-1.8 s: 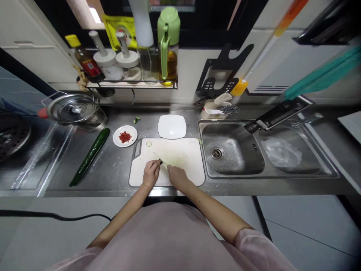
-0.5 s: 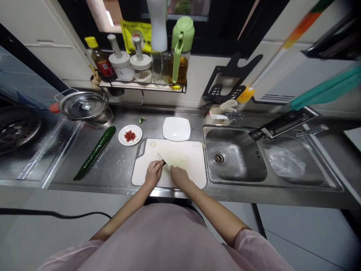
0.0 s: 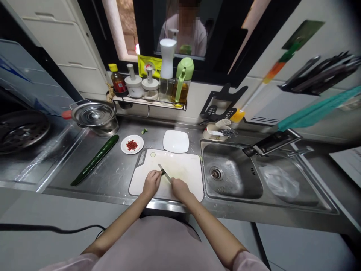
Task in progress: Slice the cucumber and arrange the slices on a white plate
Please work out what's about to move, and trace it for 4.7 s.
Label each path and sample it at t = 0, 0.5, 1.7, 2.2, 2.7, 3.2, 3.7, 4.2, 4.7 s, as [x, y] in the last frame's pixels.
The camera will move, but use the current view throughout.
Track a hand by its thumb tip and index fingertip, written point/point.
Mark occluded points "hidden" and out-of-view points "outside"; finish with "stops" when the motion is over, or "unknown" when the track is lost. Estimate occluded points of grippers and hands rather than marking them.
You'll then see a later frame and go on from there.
kitchen knife with black handle: [170, 180] [181, 173] [186, 177] [186, 176] [186, 176] [184, 173] [180, 178] [169, 180] [168, 180]
thin cucumber slice: hidden [170, 167] [153, 157] stops
left hand: [160, 175]/[163, 173] [154, 164]/[155, 162] [153, 157]/[155, 155] [153, 154]/[152, 152] [154, 155]/[154, 155] [157, 168]/[158, 167] [160, 176]/[161, 173] [160, 177]/[162, 175] [160, 177]/[161, 178]
right hand: [175, 185]/[172, 183] [185, 177]/[181, 173] [190, 180]/[185, 173] [188, 178]/[185, 172] [188, 178]/[185, 173] [186, 175]/[185, 176] [181, 179]/[181, 178] [173, 186]/[172, 184] [174, 187]/[171, 186]

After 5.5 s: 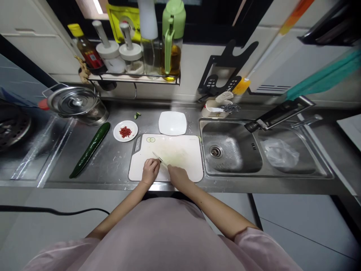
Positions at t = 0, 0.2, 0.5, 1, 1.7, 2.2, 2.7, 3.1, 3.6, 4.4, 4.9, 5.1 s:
kitchen knife with black handle: [166, 165] [166, 164] [166, 165] [166, 165] [166, 163] [165, 162] [166, 162] [180, 156] [185, 162] [188, 158] [183, 156] [182, 158]
thin cucumber slice: hidden hidden hidden hidden hidden hidden hidden [169, 151] [170, 156] [156, 139] stops
left hand: [159, 163]/[161, 163] [159, 163]/[161, 163] [159, 163]/[161, 163] [159, 163]/[161, 162] [159, 163]/[161, 161] [159, 162]/[162, 161] [159, 162]/[161, 161] [146, 150]/[148, 147] [170, 155]/[169, 155] [154, 139]/[153, 139] [157, 159]/[157, 156] [161, 162]/[160, 158]
right hand: [173, 171]/[170, 170] [173, 171]/[170, 171] [173, 171]/[169, 170] [172, 170]/[169, 169] [173, 169]/[169, 168] [171, 166]/[168, 165] [171, 164]/[170, 164] [182, 157]/[177, 151] [187, 162]/[181, 155] [189, 160]/[186, 154] [182, 158]/[182, 161] [180, 159]/[180, 162]

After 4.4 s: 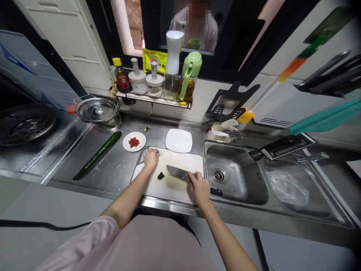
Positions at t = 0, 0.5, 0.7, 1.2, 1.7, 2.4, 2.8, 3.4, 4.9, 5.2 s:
kitchen knife with black handle: [190, 177] [185, 174] [184, 176] [178, 182] [170, 185] [169, 185] [167, 186] [167, 184] [166, 182] [165, 180]
left hand: [159, 153]/[158, 153] [160, 174]/[160, 171] [163, 177]/[162, 173] [160, 178]/[161, 176] stops
right hand: [191, 179]/[189, 172] [184, 176]/[183, 180] [182, 177]/[182, 180] [177, 183]/[177, 184] [173, 189]/[172, 189] [172, 193]/[170, 192] [173, 194]/[169, 192] [172, 192]/[169, 190] [172, 189]/[168, 187] [170, 187]/[167, 185]

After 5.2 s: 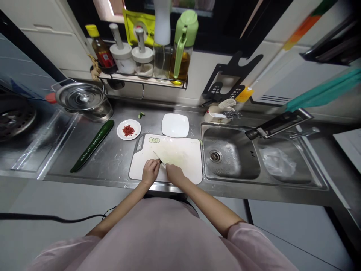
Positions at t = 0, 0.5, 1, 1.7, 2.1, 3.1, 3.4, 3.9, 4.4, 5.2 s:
kitchen knife with black handle: [165, 165] [168, 164] [182, 161] [186, 164] [189, 162] [187, 161] [182, 158] [174, 165] [168, 168] [179, 169]
thin cucumber slice: hidden hidden [167, 155] [166, 152] [161, 141] stops
left hand: [159, 163]/[161, 163] [159, 163]/[160, 161] [151, 152]/[152, 149] [166, 151]/[166, 151] [161, 140]/[161, 139] [153, 142]/[153, 142] [157, 160]/[157, 158] [159, 163]/[159, 161] [159, 163]/[159, 162] [159, 159]/[159, 156]
right hand: [170, 170]/[167, 169] [171, 166]/[169, 165] [185, 162]/[179, 154] [189, 164]/[184, 156] [192, 164]/[188, 156] [188, 163]/[186, 156] [185, 161]/[184, 159] [176, 167]/[176, 166] [171, 172]/[170, 171] [180, 170]/[180, 169]

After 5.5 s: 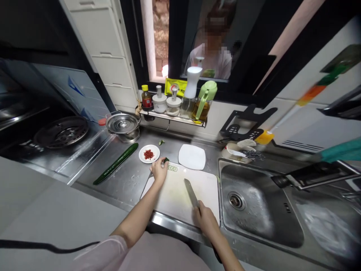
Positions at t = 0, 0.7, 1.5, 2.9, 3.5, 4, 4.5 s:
kitchen knife with black handle: [196, 204] [199, 199] [191, 196] [177, 195] [175, 191] stops
short cucumber end piece: [165, 160] [163, 145] [171, 181] [169, 185] stops
left hand: [167, 161]/[165, 158] [163, 145]/[164, 143] [171, 183]/[172, 179] [169, 185]/[169, 188] stops
right hand: [197, 206]/[195, 204] [201, 201]/[199, 200] [192, 198]/[191, 198] [182, 203]/[178, 202] [181, 200]/[177, 199] [181, 200]/[176, 197] [179, 196]/[175, 193]

